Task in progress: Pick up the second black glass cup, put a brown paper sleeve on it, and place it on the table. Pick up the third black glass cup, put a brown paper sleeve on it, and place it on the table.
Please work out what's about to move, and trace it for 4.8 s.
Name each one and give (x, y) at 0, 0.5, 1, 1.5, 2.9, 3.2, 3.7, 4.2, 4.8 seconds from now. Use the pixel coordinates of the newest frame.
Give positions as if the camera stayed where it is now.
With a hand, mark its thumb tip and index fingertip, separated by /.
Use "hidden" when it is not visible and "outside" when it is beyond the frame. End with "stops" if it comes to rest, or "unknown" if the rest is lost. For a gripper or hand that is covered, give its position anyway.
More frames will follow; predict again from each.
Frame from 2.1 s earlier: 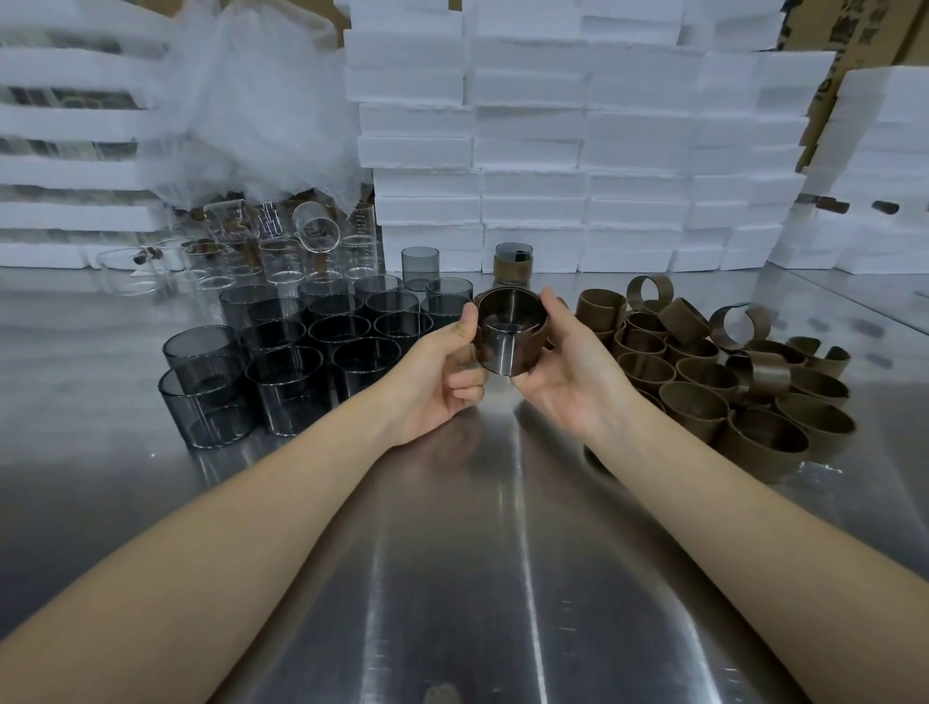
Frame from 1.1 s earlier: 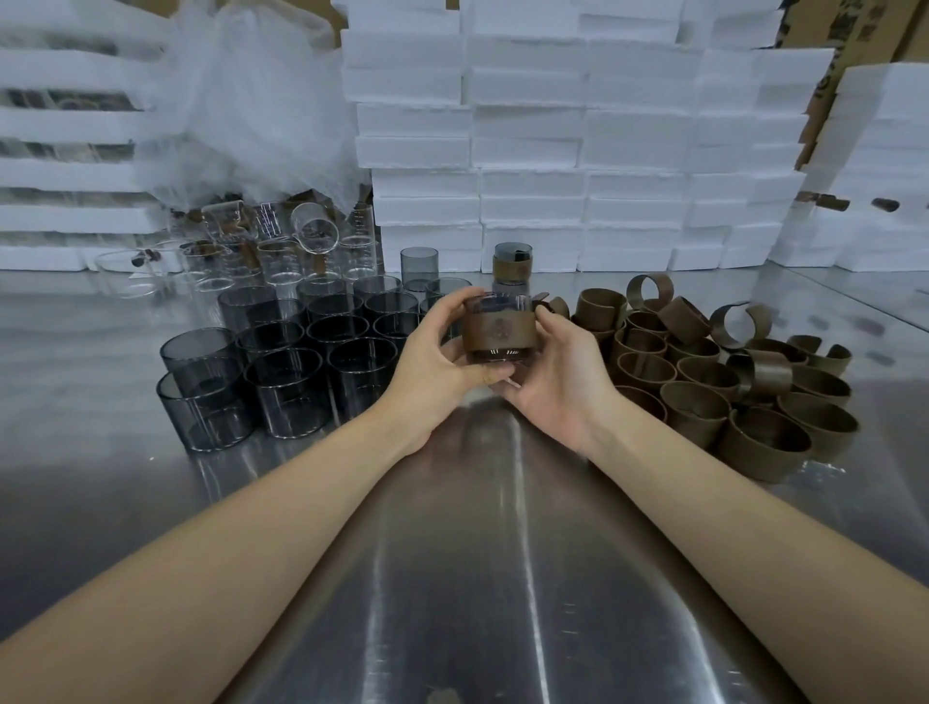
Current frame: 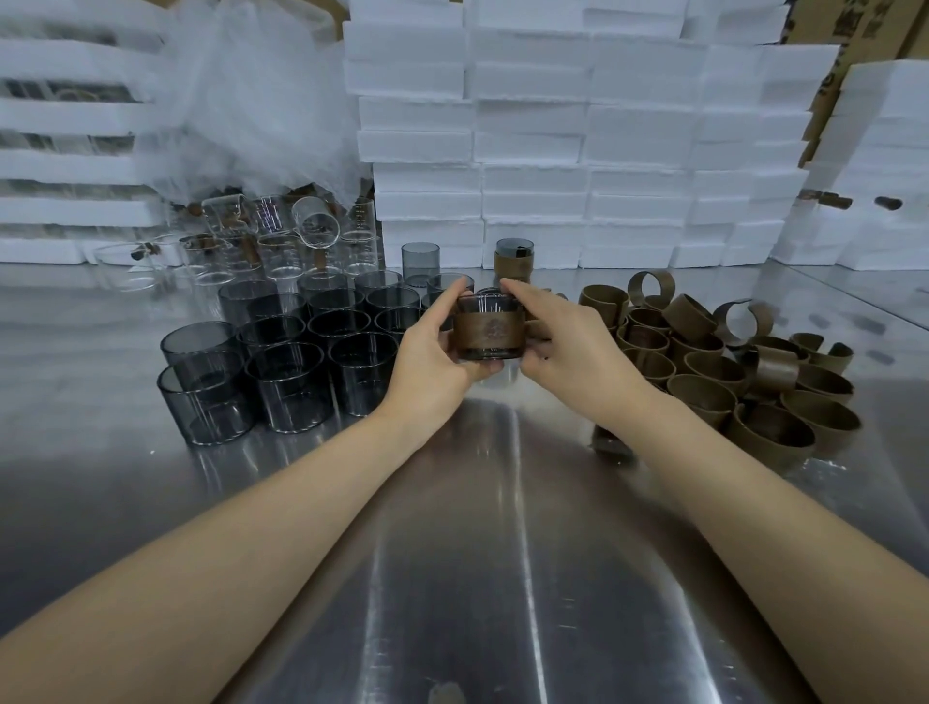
smoky black glass cup: (489, 324) (493, 326) (496, 323) (522, 322) (524, 268) stops
brown paper sleeve: (489, 329) (493, 331) (495, 326) (522, 329) (525, 275) stops
smoky black glass cup: hidden hidden hidden hidden (496, 330) (496, 320) (496, 287) (518, 320) (507, 337)
left hand: (498, 372)/(470, 281) (495, 377)/(478, 291) (506, 371)/(484, 291) (509, 375)/(477, 298) (467, 367)/(493, 348) (474, 357)/(499, 355) (492, 310)/(464, 268) (489, 312)/(499, 297) (489, 307)/(496, 328)
right hand: (528, 348)/(500, 277) (533, 345)/(503, 304) (559, 328)/(541, 291) (514, 301)/(535, 312) (511, 354)/(511, 316) (505, 333)/(513, 298) (493, 330)/(514, 300) (475, 363)/(501, 294) (495, 367)/(488, 303)

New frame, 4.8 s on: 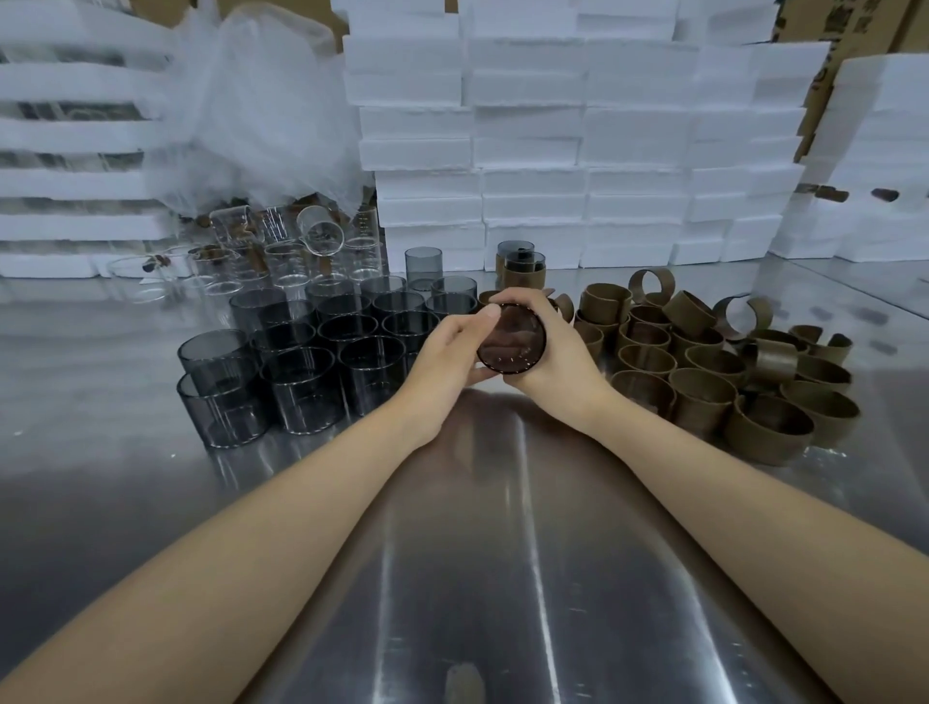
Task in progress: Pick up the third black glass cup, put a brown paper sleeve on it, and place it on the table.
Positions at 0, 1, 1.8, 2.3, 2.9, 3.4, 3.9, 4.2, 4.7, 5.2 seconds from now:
smoky black glass cup: (511, 337) (531, 326) (518, 321) (516, 343) (500, 337) (505, 346) (520, 333) (513, 332) (527, 342) (517, 336)
left hand: (493, 307)/(500, 328) (520, 353)/(532, 326) (479, 290)/(516, 283) (527, 327)/(531, 302) (536, 345)/(515, 308) (533, 317)/(515, 307) (549, 356)/(522, 286) (530, 327)/(522, 293) (508, 310)/(521, 283) (497, 311)/(497, 283)
right hand: (500, 366)/(492, 304) (506, 372)/(508, 310) (497, 316)/(521, 285) (521, 303)/(478, 321) (515, 297)/(469, 328) (506, 305)/(474, 331) (529, 289)/(476, 325) (527, 291)/(471, 330) (531, 298)/(485, 329) (535, 292)/(478, 331)

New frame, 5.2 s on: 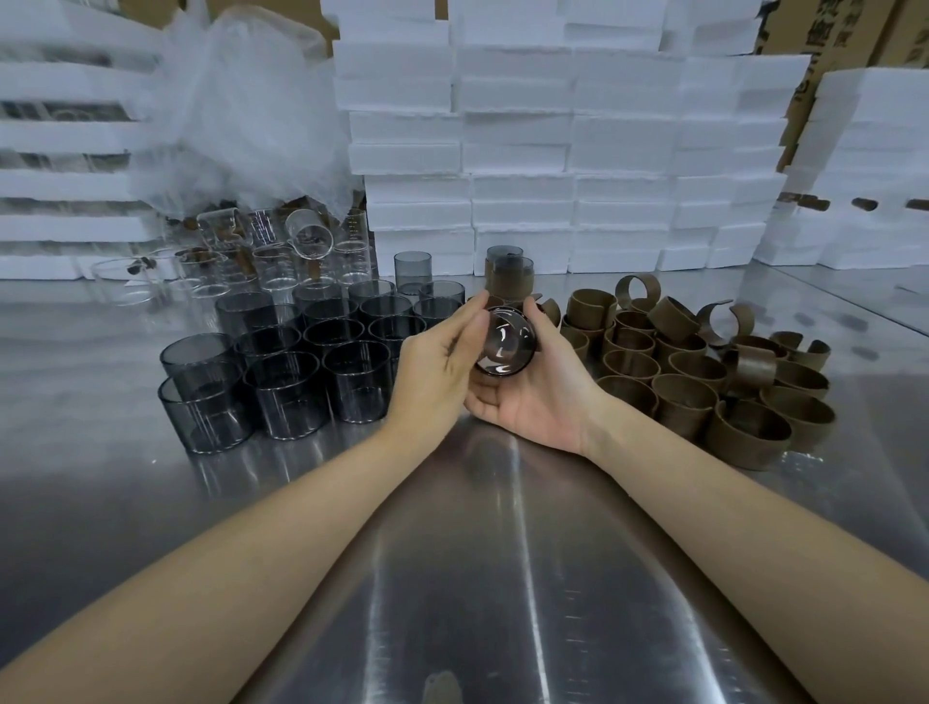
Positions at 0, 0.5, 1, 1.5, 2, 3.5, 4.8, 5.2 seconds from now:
smoky black glass cup: (502, 341) (521, 316) (488, 344) (504, 337) (480, 341) hidden (486, 332) (489, 329)
left hand: (482, 317)/(482, 289) (524, 336)/(497, 265) (443, 292)/(482, 301) (475, 310)/(511, 324) (497, 328)/(470, 336) (543, 363)/(535, 295) (521, 337)/(468, 299) (515, 343)/(445, 286)
right hand: (520, 298)/(463, 336) (496, 311)/(508, 317) (475, 335)/(477, 324) (526, 303)/(492, 305) (513, 313)/(487, 319) (527, 311)/(510, 326) (505, 370)/(498, 311) (508, 353)/(492, 339)

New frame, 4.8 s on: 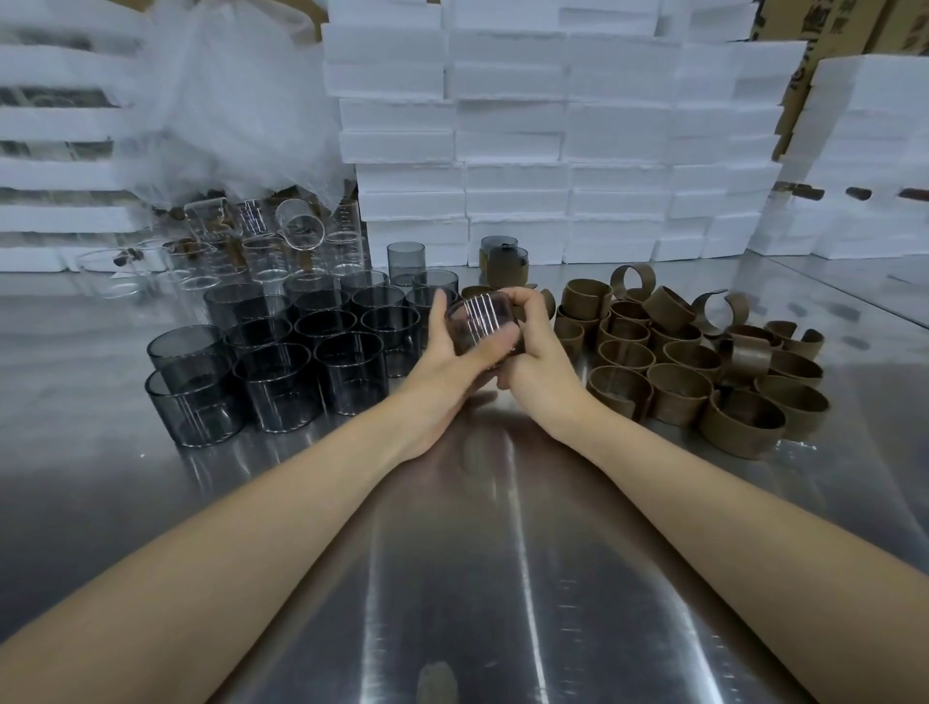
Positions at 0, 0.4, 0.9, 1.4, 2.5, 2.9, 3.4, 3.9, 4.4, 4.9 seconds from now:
brown paper sleeve: (569, 335) (569, 335) (569, 335) (563, 334) (532, 284) (495, 311) (489, 311) (490, 320) (488, 317) (488, 313)
left hand: (516, 327)/(461, 289) (509, 333)/(439, 276) (485, 307)/(459, 265) (486, 305)/(474, 291) (472, 317)/(481, 302) (484, 319)/(494, 299) (475, 328)/(488, 296) (469, 339)/(493, 293) (459, 337)/(474, 290) (468, 319)/(469, 285)
right hand: (499, 361)/(492, 301) (503, 344)/(486, 329) (505, 356)/(534, 308) (493, 368)/(507, 361) (500, 309)/(549, 259) (485, 346)/(485, 277) (509, 312)/(504, 286) (518, 312)/(493, 291) (520, 306)/(495, 279) (510, 290)/(500, 271)

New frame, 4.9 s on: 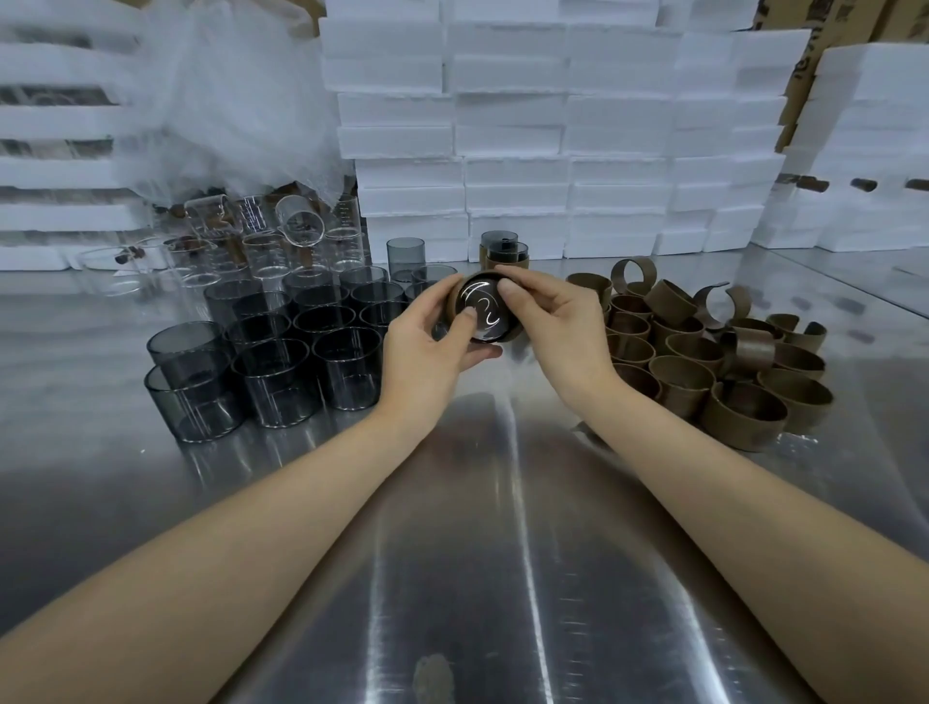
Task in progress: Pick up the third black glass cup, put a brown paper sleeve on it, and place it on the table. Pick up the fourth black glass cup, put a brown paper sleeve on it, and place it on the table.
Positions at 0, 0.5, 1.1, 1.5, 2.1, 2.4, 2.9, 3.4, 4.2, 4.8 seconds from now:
smoky black glass cup: (483, 309) (515, 306) (499, 316) (502, 314) (492, 329) (489, 325) (492, 336) (499, 337) (496, 341) (491, 311)
brown paper sleeve: (485, 306) (515, 305) (499, 319) (502, 317) (493, 334) (489, 330) (489, 338) (499, 347) (498, 351) (489, 320)
left hand: (466, 313)/(467, 279) (491, 303)/(494, 300) (480, 298)/(490, 296) (486, 304)/(499, 305) (487, 379)/(486, 297) (481, 375)/(482, 290) (480, 381)/(472, 298) (497, 372)/(491, 305) (483, 353)/(493, 316) (493, 376)/(498, 349)
right hand: (509, 284)/(498, 264) (533, 283)/(495, 290) (539, 288)/(506, 274) (535, 290)/(506, 272) (529, 295)/(487, 290) (529, 307)/(488, 300) (473, 307)/(487, 303) (525, 299)/(526, 288) (518, 316)/(523, 307) (520, 318)/(518, 335)

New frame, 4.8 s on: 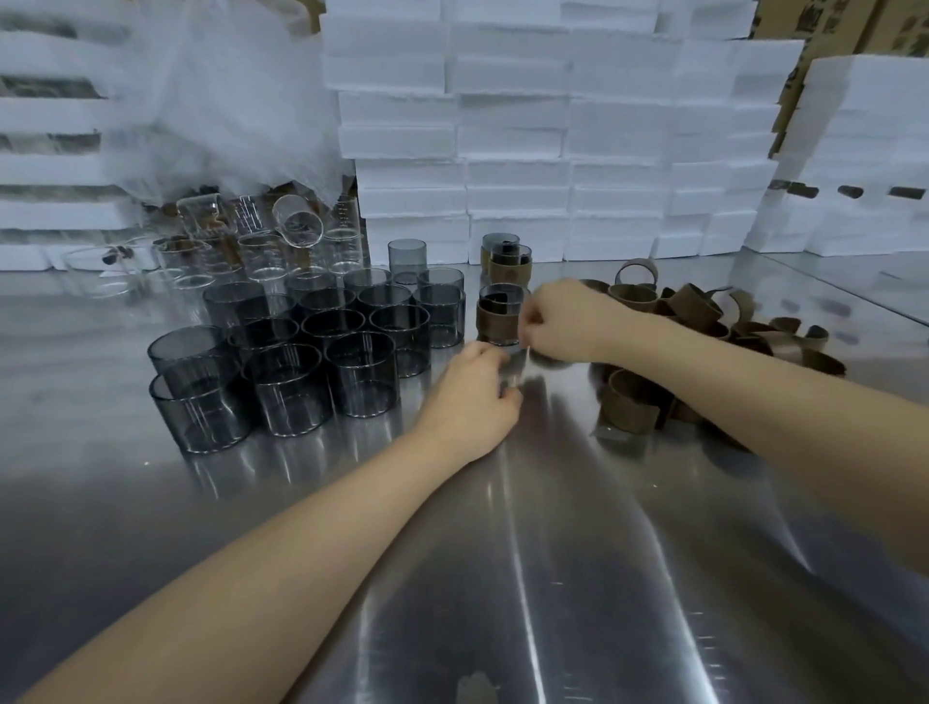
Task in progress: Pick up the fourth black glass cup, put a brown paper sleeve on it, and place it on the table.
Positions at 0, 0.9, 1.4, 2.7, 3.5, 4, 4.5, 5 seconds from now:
smoky black glass cup: (501, 315) (469, 267) stops
brown paper sleeve: (499, 324) (469, 275) stops
smoky black glass cup: (441, 314) (435, 310) (472, 318) (520, 314) (491, 348) (511, 321) (498, 317) (510, 315)
left hand: (507, 381)/(509, 354) (487, 368)/(496, 339) (482, 361)/(491, 346) (494, 328)/(481, 276) (514, 325)/(493, 297) (517, 348)/(488, 291) (445, 285)/(488, 280) (531, 339)/(497, 269)
right hand: (532, 323)/(530, 339) (500, 358)/(478, 324) (505, 363)/(505, 305) (486, 360)/(502, 293) (492, 362)/(471, 303) (490, 352)/(490, 296) (456, 358)/(469, 306) (537, 273)/(458, 322)

